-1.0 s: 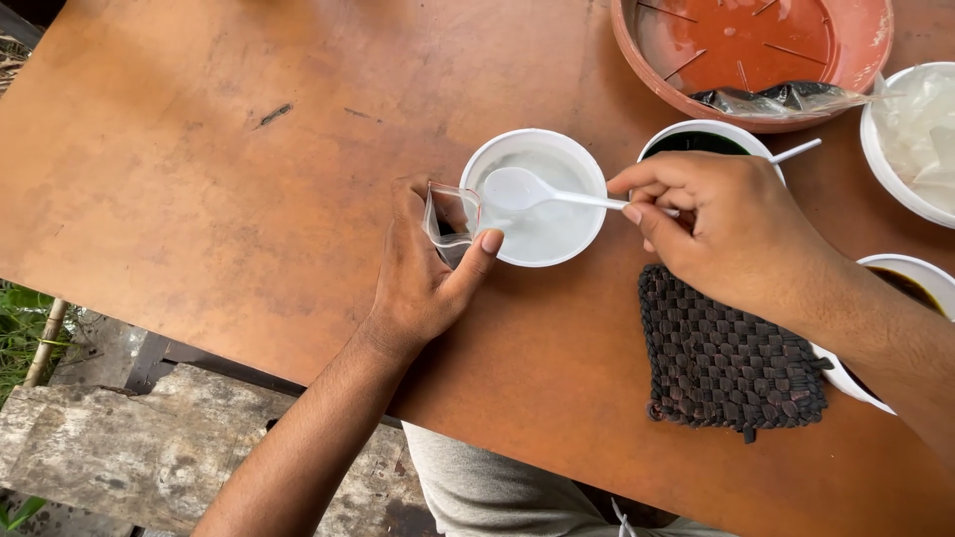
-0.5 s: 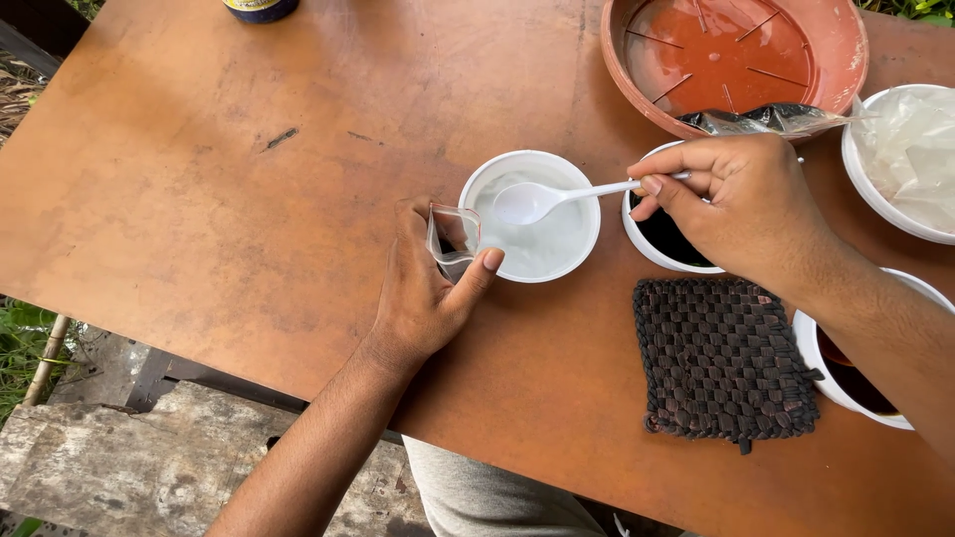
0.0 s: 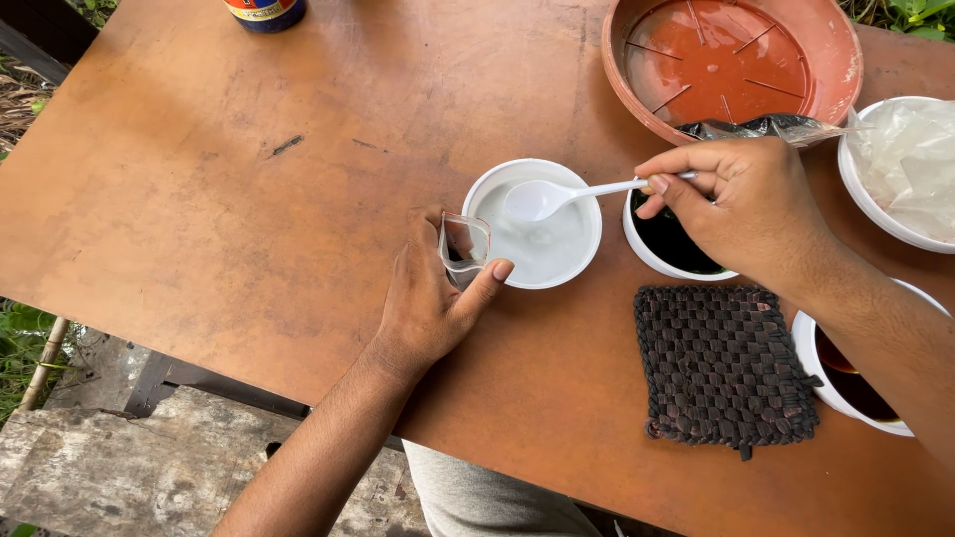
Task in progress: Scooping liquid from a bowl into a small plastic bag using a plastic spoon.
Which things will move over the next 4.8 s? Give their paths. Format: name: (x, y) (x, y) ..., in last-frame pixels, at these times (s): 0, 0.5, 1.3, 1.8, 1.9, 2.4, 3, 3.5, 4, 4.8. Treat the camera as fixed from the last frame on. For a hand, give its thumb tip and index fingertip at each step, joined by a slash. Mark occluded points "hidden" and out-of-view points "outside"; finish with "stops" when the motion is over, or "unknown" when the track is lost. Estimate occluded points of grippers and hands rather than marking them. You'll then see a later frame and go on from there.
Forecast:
white plastic spoon: (594, 189) (601, 183) (561, 203) (557, 214) (556, 216) (535, 254) (600, 161) (588, 193) (589, 189) (582, 203)
right hand: (655, 176)/(638, 173) (676, 170)/(661, 155) (646, 180)/(638, 177) (654, 188)/(642, 197) (656, 193)/(638, 200) (651, 259)/(612, 255) (669, 153)/(661, 140) (646, 178)/(632, 173) (650, 172)/(635, 169) (666, 188)/(658, 171)

